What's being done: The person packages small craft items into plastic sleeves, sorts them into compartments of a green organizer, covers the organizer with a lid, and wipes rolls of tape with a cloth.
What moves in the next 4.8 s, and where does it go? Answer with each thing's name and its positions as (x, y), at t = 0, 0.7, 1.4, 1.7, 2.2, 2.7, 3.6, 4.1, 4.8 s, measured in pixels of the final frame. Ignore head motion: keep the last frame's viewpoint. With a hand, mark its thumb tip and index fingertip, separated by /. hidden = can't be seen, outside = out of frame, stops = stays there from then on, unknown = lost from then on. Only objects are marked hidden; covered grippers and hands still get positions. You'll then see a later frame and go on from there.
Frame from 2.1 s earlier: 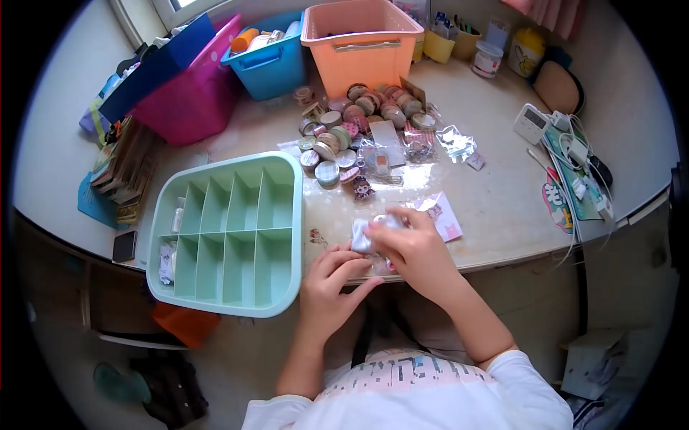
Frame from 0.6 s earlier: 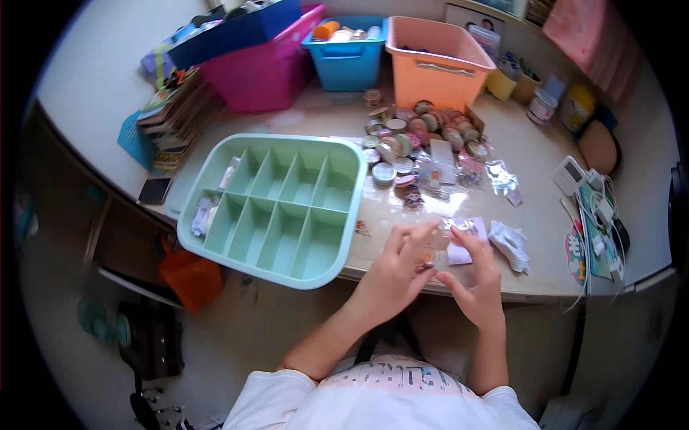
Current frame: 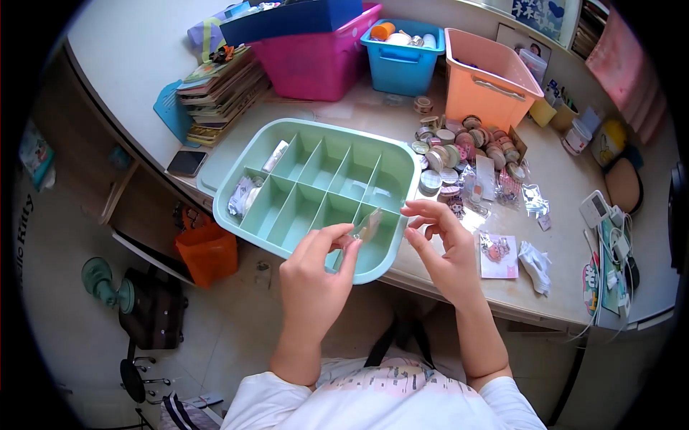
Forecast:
crumpled white cloth: (535, 266) (535, 266) (533, 261) (534, 251) (510, 236) (511, 232) (492, 263) (503, 230) (506, 272)
packet of colorful trinkets with header card: (367, 228) (358, 228) (360, 240) stops
pink card in plastic sleeve: (498, 256) (498, 256) (498, 256) (498, 256) (487, 259) (484, 256) (497, 256) (483, 258) (493, 254)
left hand: (353, 245)/(347, 228) (351, 240)/(336, 239) (489, 281)/(502, 230) (486, 280)/(500, 214) (483, 283)/(497, 217) (481, 275)/(496, 219) (488, 281)/(497, 219) (480, 271)/(497, 219) (482, 278)/(498, 223)
right hand: (406, 234)/(410, 205) (484, 245)/(485, 231) (522, 275)/(537, 254) (540, 265)/(543, 254) (507, 259)/(509, 248) (508, 256)/(506, 240) (488, 290)/(486, 274) (492, 258)/(492, 236) (505, 299)/(499, 281)

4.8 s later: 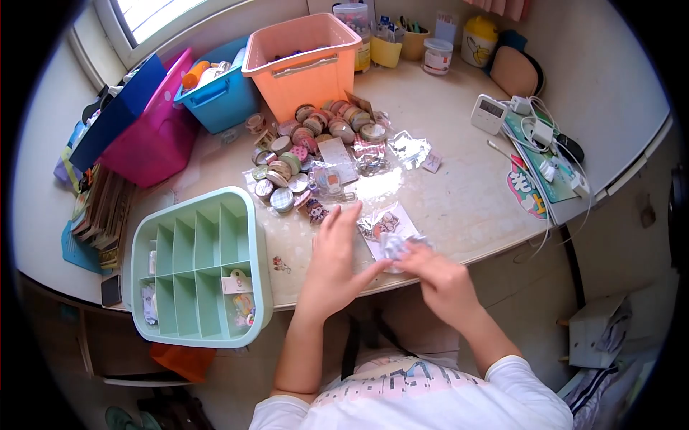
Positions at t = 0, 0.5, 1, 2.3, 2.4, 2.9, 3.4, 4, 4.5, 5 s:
crumpled white cloth: (399, 248) (431, 221) (447, 213) (369, 237) (364, 261) (382, 236) (381, 234) (426, 217) (438, 221) (438, 221)
pink card in plastic sleeve: (388, 229) (390, 231) (384, 245) (369, 261) (371, 252) (369, 261) (369, 261) (379, 254) (268, 277) (246, 292)
left hand: (382, 264)/(361, 205) (387, 258)/(369, 205) (367, 258)/(381, 236) (375, 286)/(339, 224) (376, 287)/(343, 226) (373, 290)/(349, 229) (371, 289)/(345, 229) (389, 280)/(349, 228) (254, 319)/(230, 305) (218, 317)/(212, 311)
right hand: (421, 270)/(399, 260) (449, 231)/(443, 221) (456, 226)/(457, 217) (391, 256)/(374, 237) (392, 280)/(373, 267) (396, 269)/(378, 251) (395, 256)/(383, 238) (441, 241)/(429, 220) (261, 271)/(233, 267) (229, 279)/(208, 270)

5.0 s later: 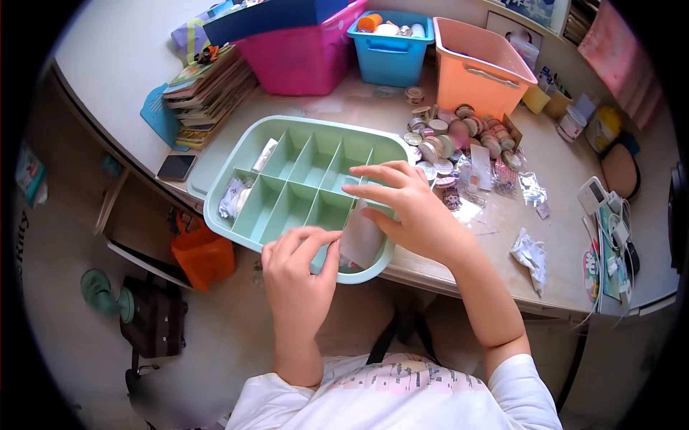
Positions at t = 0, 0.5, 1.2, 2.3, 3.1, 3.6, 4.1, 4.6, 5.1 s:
crumpled white cloth: (530, 257) (530, 257) (530, 257) (470, 223) (487, 213) (493, 217) (490, 219) (507, 233) (522, 222)
clear sleeve with orange and silver trinket: (469, 181) (469, 181) (476, 220) (458, 232) (466, 221) (471, 226) (466, 222) (476, 228) (485, 251)
left hand: (335, 244)/(331, 236) (398, 237)/(394, 220) (483, 236)/(477, 192) (471, 243)/(474, 202) (472, 244)/(474, 203) (475, 250)/(477, 201) (475, 249)/(473, 190) (483, 253)/(479, 192) (483, 259)/(487, 212)
right hand: (365, 215)/(350, 196) (505, 200)/(509, 176) (493, 232)/(493, 222) (468, 234)/(469, 216) (476, 248)/(471, 222) (485, 252)/(480, 230) (481, 249)/(475, 227) (499, 257)/(504, 227) (510, 252)/(511, 224)

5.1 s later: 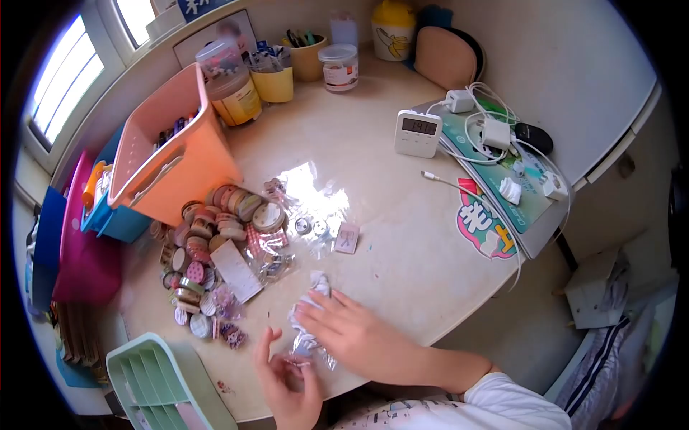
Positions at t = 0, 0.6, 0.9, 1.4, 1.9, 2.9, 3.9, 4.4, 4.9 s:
crumpled white cloth: (312, 306) (302, 335) (323, 345) (364, 319) (372, 313) (311, 320) (385, 281) stops
clear sleeve with orange and silver trinket: (309, 348) (288, 351) (306, 351) (321, 339) (300, 339) (303, 364) (326, 345) outside (204, 424)
purple cartoon figure charm: (233, 335) (233, 335) (233, 335) (233, 335) (233, 335) (233, 335) (233, 335) (225, 340) (217, 345)
left hand: (306, 370)/(266, 329) (297, 367)/(254, 331) (301, 372)/(275, 327) (324, 360)/(286, 324) (304, 353)/(290, 345) (323, 391)/(266, 350) (313, 356)/(292, 350) outside outside
right hand: (327, 344)/(305, 314) (325, 375)/(293, 356) (349, 371)/(323, 356) (373, 330)/(358, 317) (372, 327)/(364, 315) (324, 365)/(291, 354) (318, 358)/(303, 333) outside (212, 371)/(191, 365)

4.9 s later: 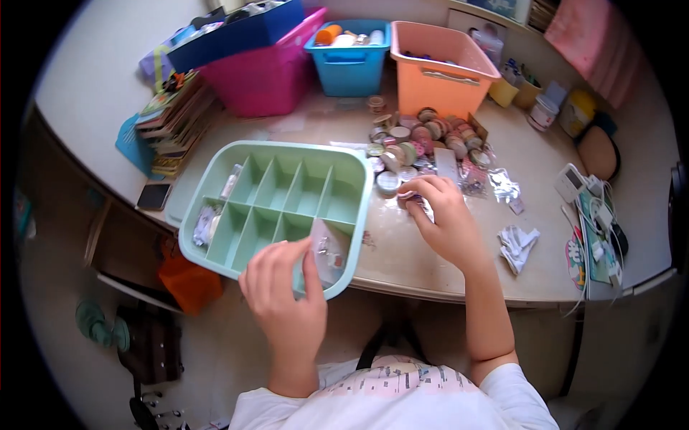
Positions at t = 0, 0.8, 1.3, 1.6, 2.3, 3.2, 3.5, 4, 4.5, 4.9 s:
crumpled white cloth: (518, 246) (518, 246) (518, 246) (507, 245) (453, 246) (458, 248) (489, 255) (499, 262) (437, 224) (433, 225)
clear bag of metal clips: (475, 181) (475, 181) (479, 199) (459, 246) (449, 261) (448, 260) (453, 261) (477, 241) (427, 234) (421, 238)
purple cartoon figure charm: (410, 200) (444, 230) (408, 202) stops
pink dotted tape roll: hidden (421, 204) (391, 187) stops
left hand: (304, 257)/(304, 243) (450, 245)/(456, 213) (426, 219)/(426, 194) (456, 266)/(453, 224) (451, 281)/(453, 214) (449, 298)/(463, 224) (452, 274)/(448, 233) (469, 249)/(478, 241) (430, 263)/(420, 214) (430, 265)/(417, 215)
right hand: (405, 211)/(395, 193) (486, 209)/(494, 181) (478, 204)/(486, 189) (490, 245)/(503, 222) (453, 262)/(453, 244) (454, 273)/(453, 252) (490, 272)/(494, 254) (505, 266)/(507, 254) (435, 258)/(431, 235) (438, 252)/(430, 229)

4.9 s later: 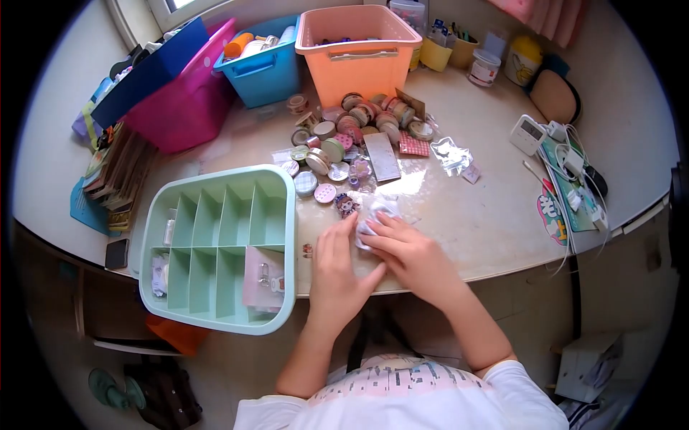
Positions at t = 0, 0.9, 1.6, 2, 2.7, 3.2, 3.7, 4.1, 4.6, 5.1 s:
crumpled white cloth: (376, 220) (452, 200) (452, 210) (452, 210) (452, 210) (442, 207) (393, 220) (389, 242) (458, 231) (390, 245)
clear bag of metal clips: (365, 239) (385, 227) (260, 283) (270, 284) stops
clear bag with purple trinkets: (361, 172) (361, 172) (361, 172) (361, 172) (386, 214) (396, 238) (388, 242) (396, 231) (397, 233) (378, 273)
left hand: (383, 264)/(353, 215) (390, 245)/(365, 216) (256, 286)/(241, 265) (252, 290)/(252, 276) (395, 240)/(360, 199) (406, 262)/(381, 214) (401, 263)/(379, 204) (401, 269)/(382, 208) (392, 245)/(391, 231) (390, 283)/(369, 220)
right hand: (388, 248)/(373, 226) (426, 227)/(420, 201) (266, 251)/(250, 234) (411, 163)/(406, 152) (400, 207)/(401, 198) (443, 217)/(441, 199) (399, 246)/(388, 225) (400, 271)/(393, 257) (472, 224)/(467, 212) (394, 280)/(385, 265)

